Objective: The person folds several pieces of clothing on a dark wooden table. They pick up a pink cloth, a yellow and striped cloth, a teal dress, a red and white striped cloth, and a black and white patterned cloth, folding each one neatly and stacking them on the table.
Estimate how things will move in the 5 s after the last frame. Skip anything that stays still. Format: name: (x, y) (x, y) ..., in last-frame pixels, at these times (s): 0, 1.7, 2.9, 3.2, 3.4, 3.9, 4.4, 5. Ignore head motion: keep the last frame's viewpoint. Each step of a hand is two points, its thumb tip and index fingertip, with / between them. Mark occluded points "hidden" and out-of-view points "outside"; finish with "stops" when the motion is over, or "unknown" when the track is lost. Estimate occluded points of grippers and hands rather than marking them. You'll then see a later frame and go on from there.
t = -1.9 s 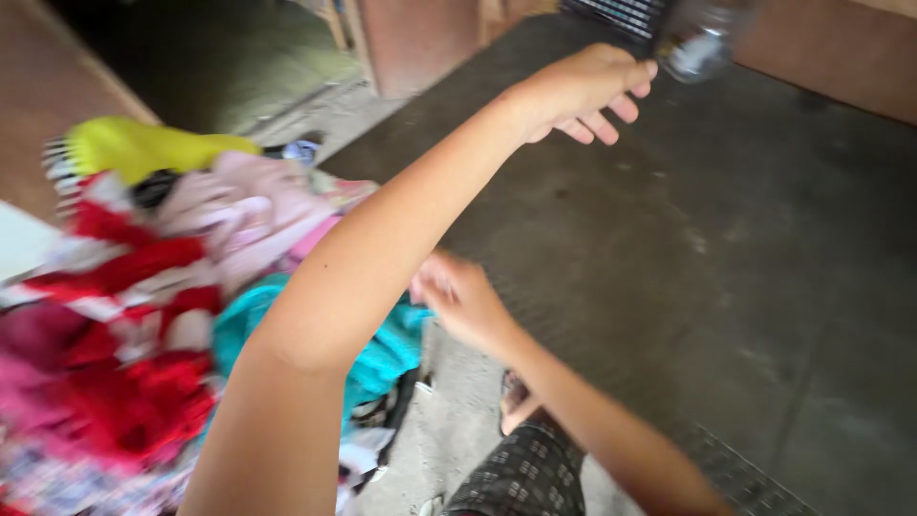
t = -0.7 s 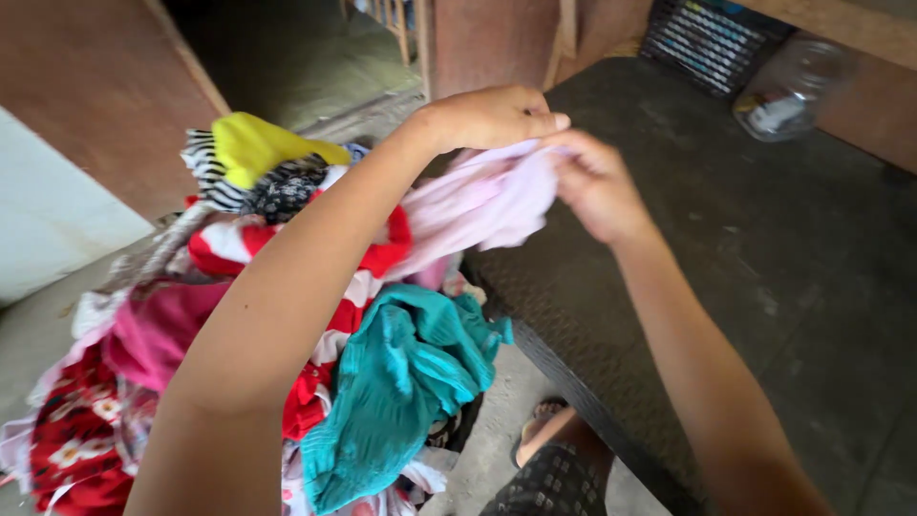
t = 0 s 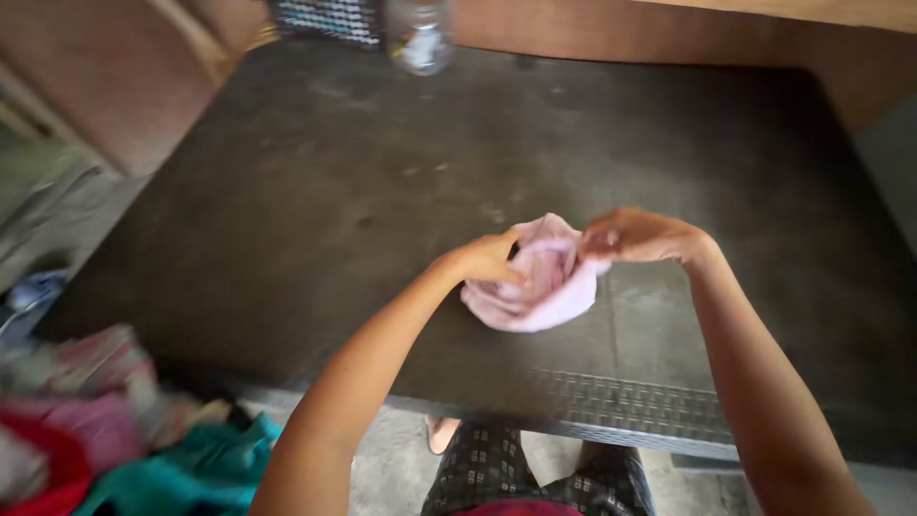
light pink shirt: (537, 280) (535, 232) (600, 137) (580, 241) (580, 221) (583, 220) (588, 235) (595, 242)
left hand: (519, 285)/(518, 233) (446, 226)/(444, 212) (447, 115)/(463, 107) (449, 263)/(466, 262) (463, 189)/(483, 202) (497, 226)/(488, 186) (494, 237)/(484, 225) (499, 232)/(504, 215)
right hand: (582, 249)/(575, 247) (559, 251)/(546, 227) (804, 174)/(780, 157) (703, 294)/(686, 287) (704, 240)/(695, 240) (700, 235)/(706, 231) (684, 242)/(702, 233) (563, 212)/(559, 195)

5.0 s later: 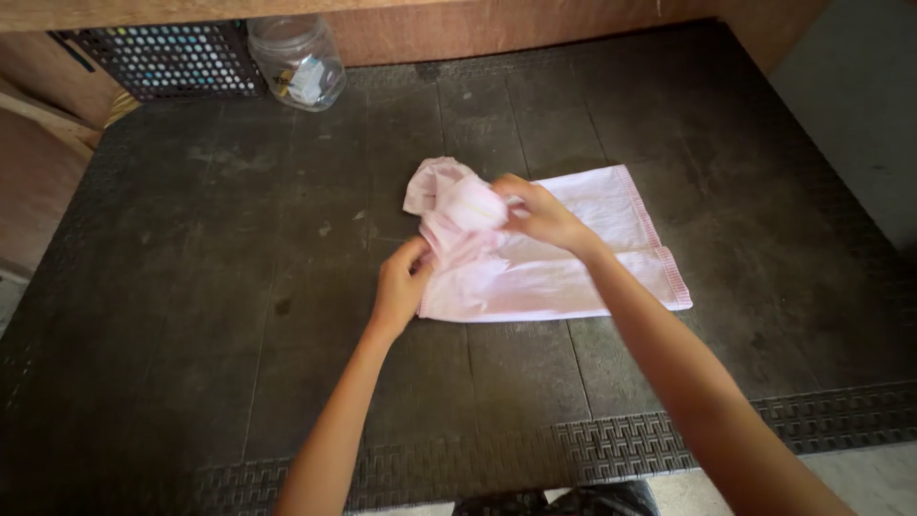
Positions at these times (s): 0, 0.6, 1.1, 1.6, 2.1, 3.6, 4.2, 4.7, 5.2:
light pink shirt: (537, 258) (549, 235) (532, 241) (536, 247) (539, 262) (564, 268) (554, 272) (544, 272) (536, 267)
left hand: (433, 266)/(435, 246) (433, 290)/(452, 267) (424, 256)/(431, 237) (432, 164)/(418, 159) (418, 246)/(435, 232) (435, 236)/(437, 227) (460, 242)/(457, 188) (480, 268)/(498, 236) (510, 280)/(497, 240)
right hand: (499, 230)/(490, 213) (535, 304)/(514, 285) (574, 254)/(548, 247) (595, 179)/(587, 163) (640, 241)/(629, 232) (504, 249)/(503, 229) (516, 294)/(526, 256) (577, 254)/(594, 227) (625, 236)/(628, 218)

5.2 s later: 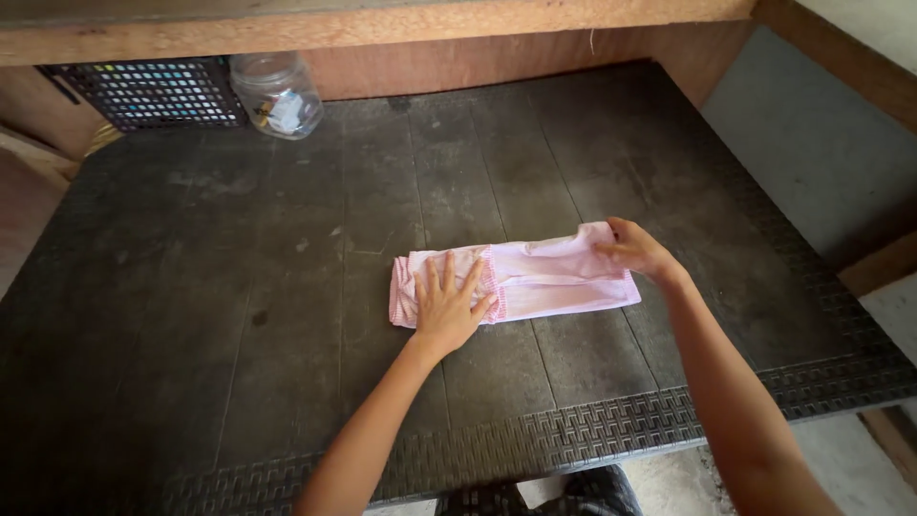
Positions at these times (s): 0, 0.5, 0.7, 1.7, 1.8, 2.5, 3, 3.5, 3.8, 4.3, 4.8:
light pink shirt: (513, 281) (473, 299) (465, 284) (389, 144) (383, 126) (390, 117) stops
left hand: (489, 294)/(476, 259) (422, 263)/(423, 252) (417, 274)/(400, 247) (367, 137)/(361, 115) (362, 126)/(352, 116) (286, 277)/(290, 280) (18, 419)/(49, 399) (34, 444)/(29, 426) outside outside outside
right hand: (592, 250)/(594, 234) (447, 274)/(442, 252) (497, 262)/(517, 241) (443, 222)/(437, 209) (447, 210)/(443, 199) (293, 263)/(288, 263) outside outside/(125, 457) outside/(106, 464) (75, 498)/(95, 465) (136, 466)/(153, 457)

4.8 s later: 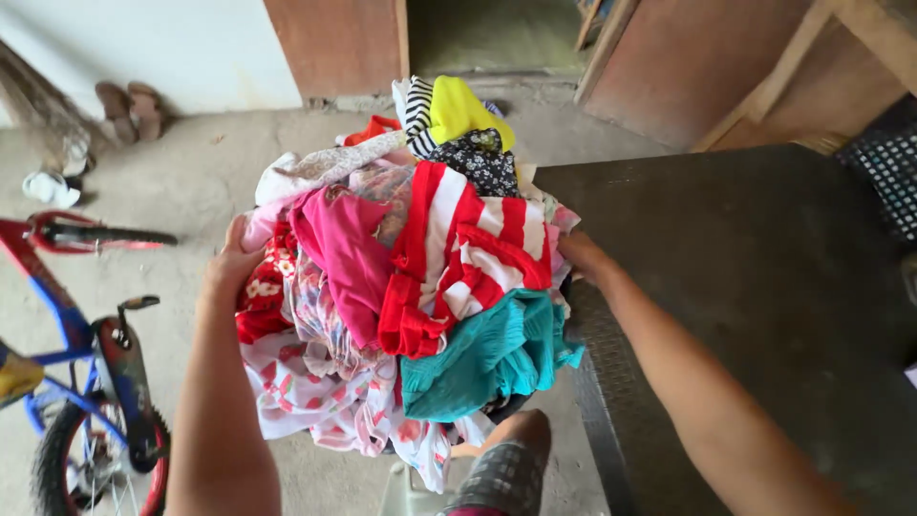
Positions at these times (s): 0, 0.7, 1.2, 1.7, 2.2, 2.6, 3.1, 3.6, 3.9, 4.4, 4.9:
yellow garment with black-and-white stripes: (451, 112) (436, 43) outside outside outside outside (853, 294) outside outside outside outside
black laundry basket full of clothes: (401, 287) (375, 263) (595, 181) (668, 219) outside stops
left hand: (268, 251)/(236, 219) (263, 294)/(244, 276) (447, 121)/(445, 94) (547, 82)/(553, 62) unknown
right hand: (547, 241)/(546, 245) (579, 208)/(577, 218) (888, 226)/(870, 233) outside/(911, 330) outside outside outside outside outside outside outside

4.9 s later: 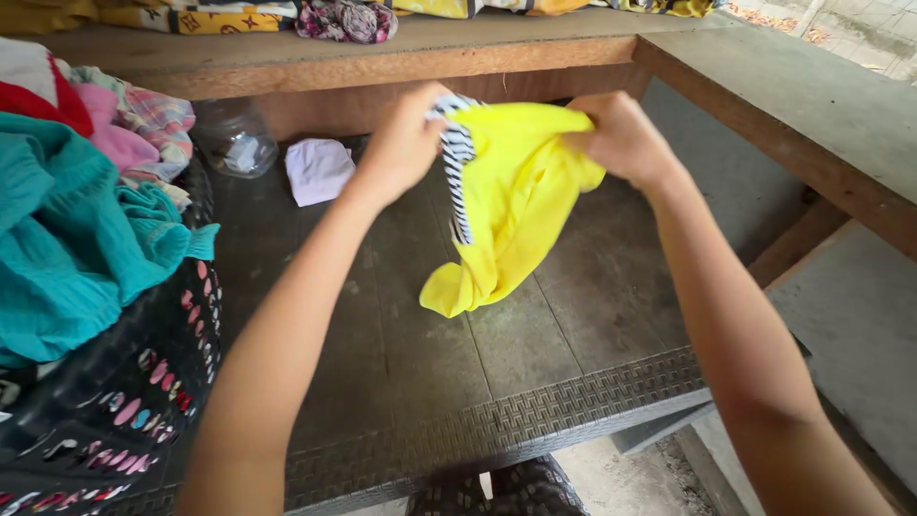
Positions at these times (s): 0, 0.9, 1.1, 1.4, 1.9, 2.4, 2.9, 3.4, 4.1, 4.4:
yellow garment with black-and-white stripes: (516, 193) (451, 93) (484, 123) (471, 204) (447, 252) (468, 262) (494, 165) (473, 274) stops
left hand: (444, 123)/(452, 106) (421, 42)/(403, 17) (456, 60)/(448, 41) (383, 223)/(373, 221) (382, 309)/(400, 294) (371, 275)/(370, 251) (339, 176)/(347, 168) (353, 326)/(352, 316) (346, 313)/(347, 298) (401, 308)/(396, 294)
right hand: (565, 140)/(557, 123) outside outside (400, 129)/(380, 92) (550, 311)/(537, 291) (568, 242)/(564, 239) (622, 176)/(619, 156) (600, 294)/(595, 293) (569, 256)/(572, 243) (571, 252)/(570, 240)

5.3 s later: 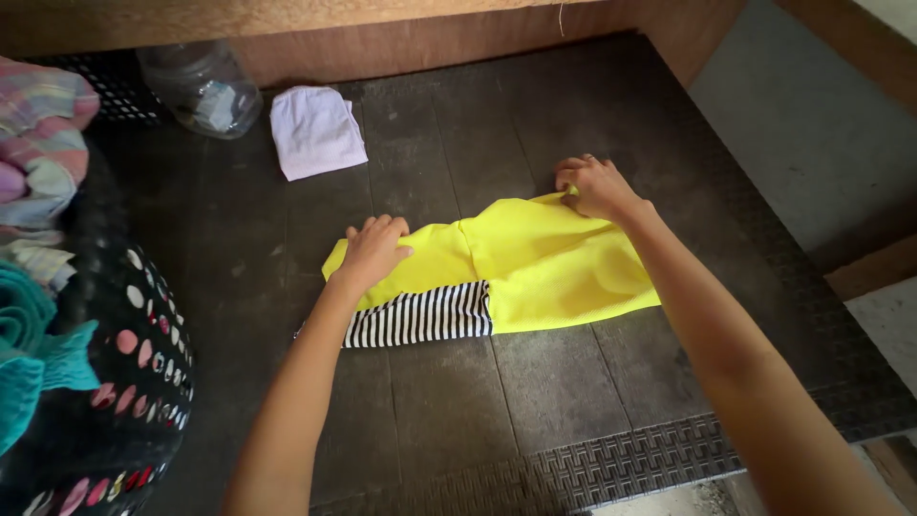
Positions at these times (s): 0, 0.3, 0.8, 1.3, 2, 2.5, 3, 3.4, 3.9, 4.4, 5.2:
yellow garment with black-and-white stripes: (494, 269) (489, 278) (482, 293) (474, 305) (479, 291) (477, 298) (397, 308) (398, 302) (363, 245) (376, 115) (359, 130)
left hand: (407, 251)/(403, 236) (392, 264)/(393, 246) (354, 292)/(369, 287) (315, 304)/(325, 296) (448, 309)/(448, 273) (444, 327)/(444, 291) (360, 304)/(353, 275) (354, 305)/(325, 278) (365, 230)/(379, 215) (362, 122)/(366, 117) (267, 171)/(271, 161)
right hand: (568, 200)/(563, 186) (617, 204)/(608, 188) (639, 286)/(625, 273) (646, 306)/(630, 292) (620, 256)/(644, 240) (569, 251)/(558, 227) (418, 281)/(409, 269) (449, 282)/(459, 288) (396, 326)/(383, 304) (488, 220)/(481, 209) outside

